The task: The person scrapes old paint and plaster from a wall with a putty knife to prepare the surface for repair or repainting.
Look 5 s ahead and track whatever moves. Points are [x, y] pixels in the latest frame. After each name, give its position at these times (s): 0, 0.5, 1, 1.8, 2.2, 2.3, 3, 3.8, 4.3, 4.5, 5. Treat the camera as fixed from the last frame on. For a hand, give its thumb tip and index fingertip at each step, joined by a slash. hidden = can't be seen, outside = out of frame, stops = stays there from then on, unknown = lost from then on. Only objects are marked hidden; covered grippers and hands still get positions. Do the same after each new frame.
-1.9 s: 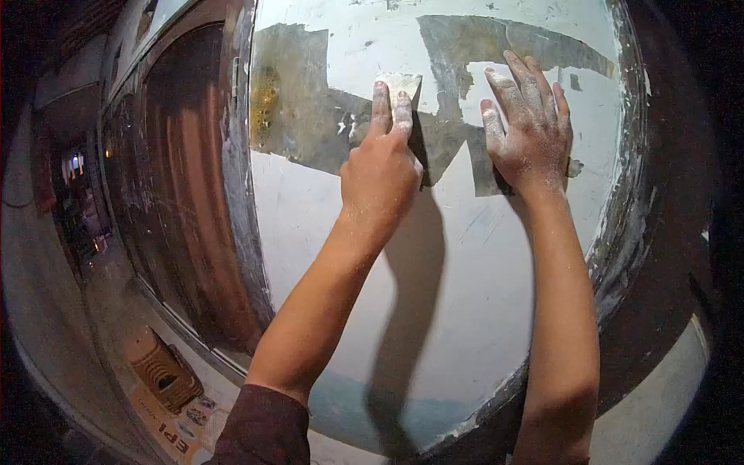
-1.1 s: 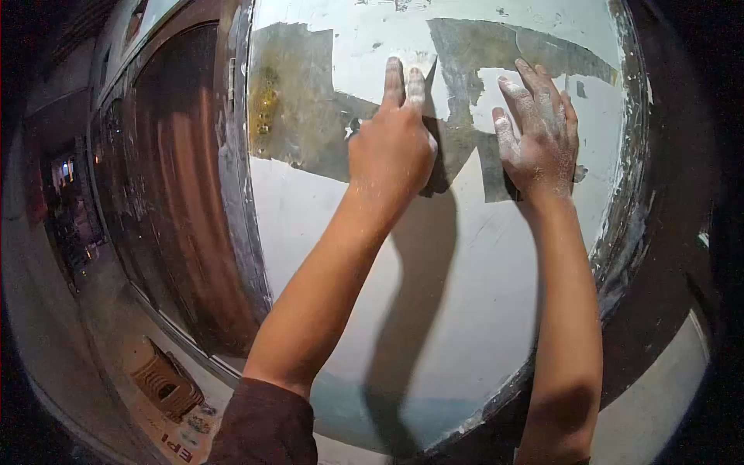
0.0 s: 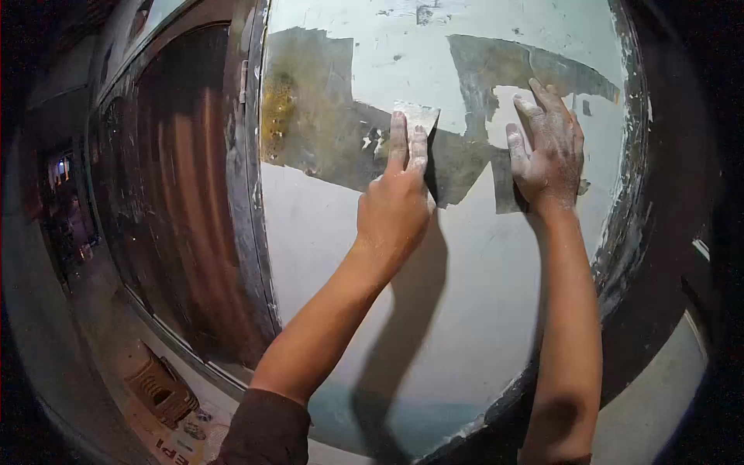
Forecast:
plaster-covered putty knife: [414, 123] [430, 89] [428, 80] [414, 114] [416, 78] [414, 97] [406, 68] [420, 69] [421, 55] [417, 108] [421, 114]
left hand: [412, 187]/[416, 132] [416, 147]/[429, 101] [420, 135]/[429, 95] [409, 172]/[416, 128] [411, 133]/[415, 101] [409, 152]/[421, 112] [397, 125]/[407, 82] [418, 132]/[419, 92] [422, 108]/[420, 99] [416, 168]/[425, 116] [417, 175]/[430, 128]

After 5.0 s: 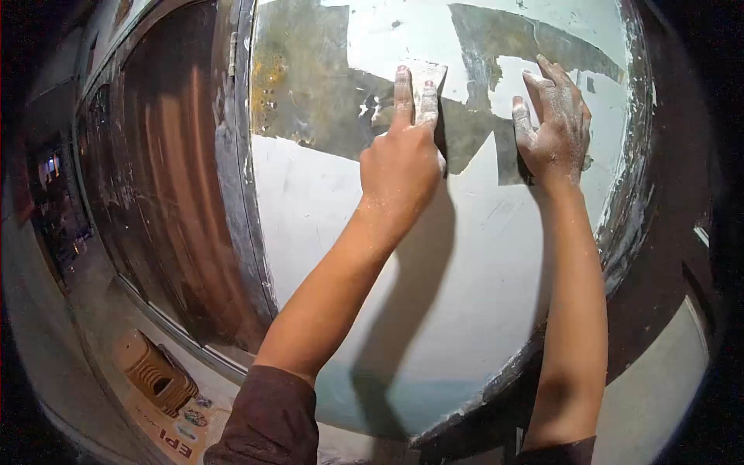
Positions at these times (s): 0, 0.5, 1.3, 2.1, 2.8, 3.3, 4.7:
plaster-covered putty knife: [421, 81] [424, 79] [373, 65] [369, 52] [382, 61] [391, 52] [407, 85]
left hand: [417, 144]/[430, 96] [413, 135]/[428, 84] [369, 123]/[380, 85] [361, 104]/[374, 63] [369, 122]/[385, 79] [375, 111]/[392, 69] [400, 142]/[414, 96]

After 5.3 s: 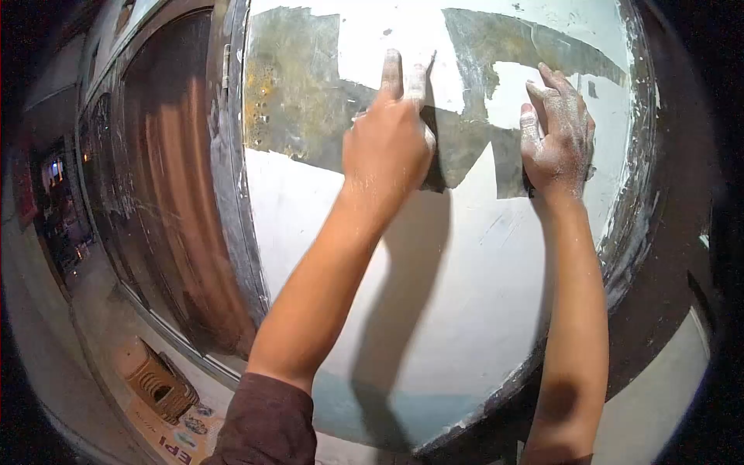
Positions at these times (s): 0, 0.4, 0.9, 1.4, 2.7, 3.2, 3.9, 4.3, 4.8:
plaster-covered putty knife: [410, 64] [414, 73] [417, 53] [418, 78] [432, 85] [434, 112] [436, 82] [436, 103] [429, 95]
left hand: [407, 127]/[415, 82] [408, 138]/[415, 110] [408, 112]/[420, 77] [409, 141]/[423, 92] [431, 149]/[434, 117] [434, 184]/[440, 137] [438, 153]/[437, 120] [434, 177]/[439, 132] [425, 164]/[432, 129]
right hand: [531, 110]/[530, 85] [531, 110]/[530, 86] [533, 111]/[532, 87] [532, 110]/[531, 86] [505, 105]/[523, 61] [516, 116]/[528, 71] [523, 114]/[529, 73] stops

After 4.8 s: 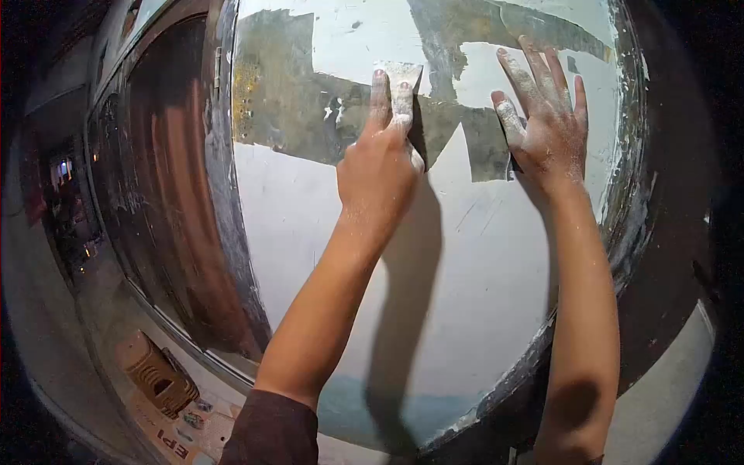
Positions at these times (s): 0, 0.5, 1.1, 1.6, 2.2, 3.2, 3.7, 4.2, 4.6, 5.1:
plaster-covered putty knife: [398, 81] [390, 89] [391, 47] [386, 23] [375, 23] [342, 31] [349, 25] [361, 12] [368, 20] [384, 10]
left hand: [395, 148]/[403, 115] [391, 153]/[397, 118] [389, 108]/[393, 80] [377, 80]/[383, 58] [368, 77]/[378, 49] [337, 79]/[347, 64] [345, 77]/[353, 61] [357, 59]/[361, 41] [362, 71]/[367, 57] [376, 65]/[384, 53]
right hand: [499, 94]/[503, 52] [504, 93]/[504, 53] [502, 95]/[507, 56] [501, 94]/[507, 55] [505, 96]/[509, 58] [477, 70]/[480, 28] [476, 71]/[482, 28] stops

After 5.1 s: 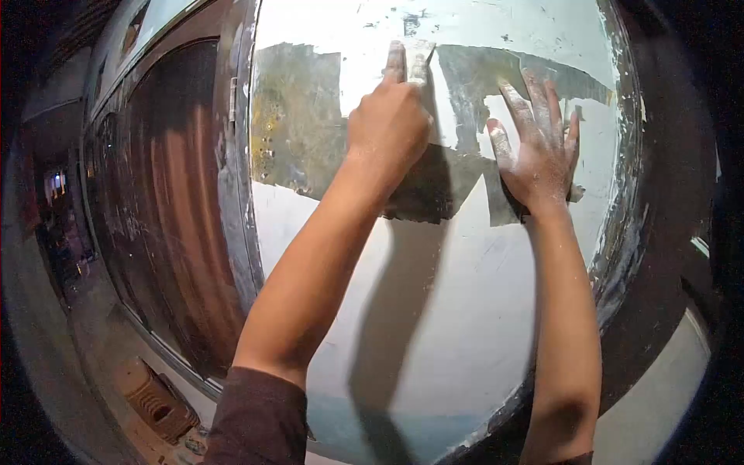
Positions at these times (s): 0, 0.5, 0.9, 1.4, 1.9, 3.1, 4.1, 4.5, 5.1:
plaster-covered putty knife: [412, 56] [423, 42] [423, 49] [433, 35] [385, 93] [366, 64] [389, 62] [394, 79] [402, 145]
left hand: [404, 113]/[408, 99] [417, 94]/[415, 88] [411, 95]/[417, 84] [417, 82]/[423, 69] [372, 148]/[383, 124] [359, 119]/[368, 95] [390, 116]/[390, 96] [389, 144]/[394, 101] [396, 209]/[410, 152]

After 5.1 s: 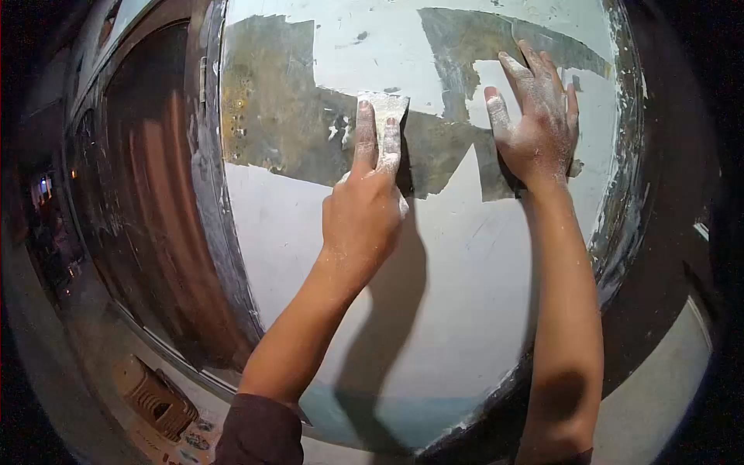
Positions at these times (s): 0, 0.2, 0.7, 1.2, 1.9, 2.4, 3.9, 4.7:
plaster-covered putty knife: [382, 114] [390, 65] [387, 41] [389, 46] [393, 97] [402, 77] [392, 61] [382, 96]
left hand: [378, 184]/[392, 122] [384, 137]/[392, 94] [385, 113]/[391, 73] [390, 112]/[391, 82] [394, 168]/[399, 116] [411, 144]/[409, 110] [392, 132]/[393, 91] [367, 167]/[387, 98]
right hand: [494, 92]/[503, 56] [494, 90]/[504, 55] [493, 91]/[502, 54] [490, 95]/[499, 52] [489, 103]/[498, 60] [490, 104]/[499, 62] [492, 108]/[502, 68] [498, 112]/[504, 71]

